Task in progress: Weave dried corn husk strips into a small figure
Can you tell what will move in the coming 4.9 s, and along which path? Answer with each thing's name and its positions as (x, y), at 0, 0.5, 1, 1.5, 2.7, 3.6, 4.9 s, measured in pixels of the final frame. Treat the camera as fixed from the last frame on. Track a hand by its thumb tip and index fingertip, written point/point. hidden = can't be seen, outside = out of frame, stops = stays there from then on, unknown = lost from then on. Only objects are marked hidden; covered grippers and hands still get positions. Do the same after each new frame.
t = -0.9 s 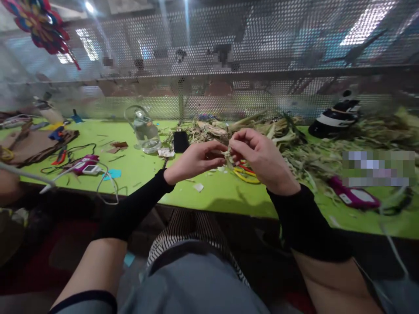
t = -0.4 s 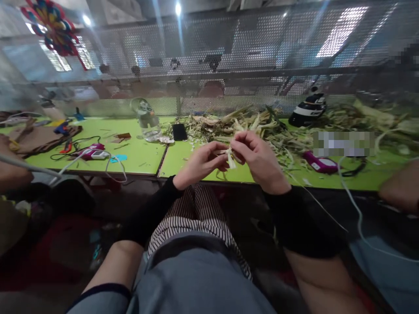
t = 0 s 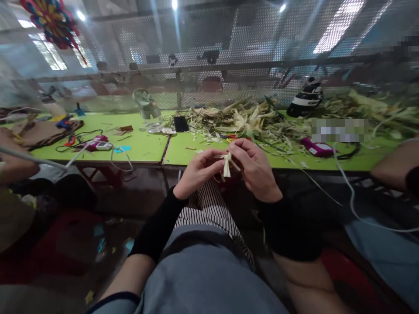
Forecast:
small woven corn husk figure: (227, 163) (217, 165) (226, 172) (222, 169) (217, 170) (225, 177) (224, 173)
left hand: (230, 161)/(227, 155) (223, 162)/(218, 161) (228, 172)/(229, 176) (224, 170)/(223, 171) (220, 171)/(218, 169) (226, 176)/(223, 178) (223, 166)/(221, 169)
right hand: (228, 145)/(231, 152) (223, 155)/(226, 159) (230, 158)/(231, 164) (231, 157)/(228, 166) (218, 176)/(220, 185) (229, 167)/(237, 182) (228, 165)/(228, 169)

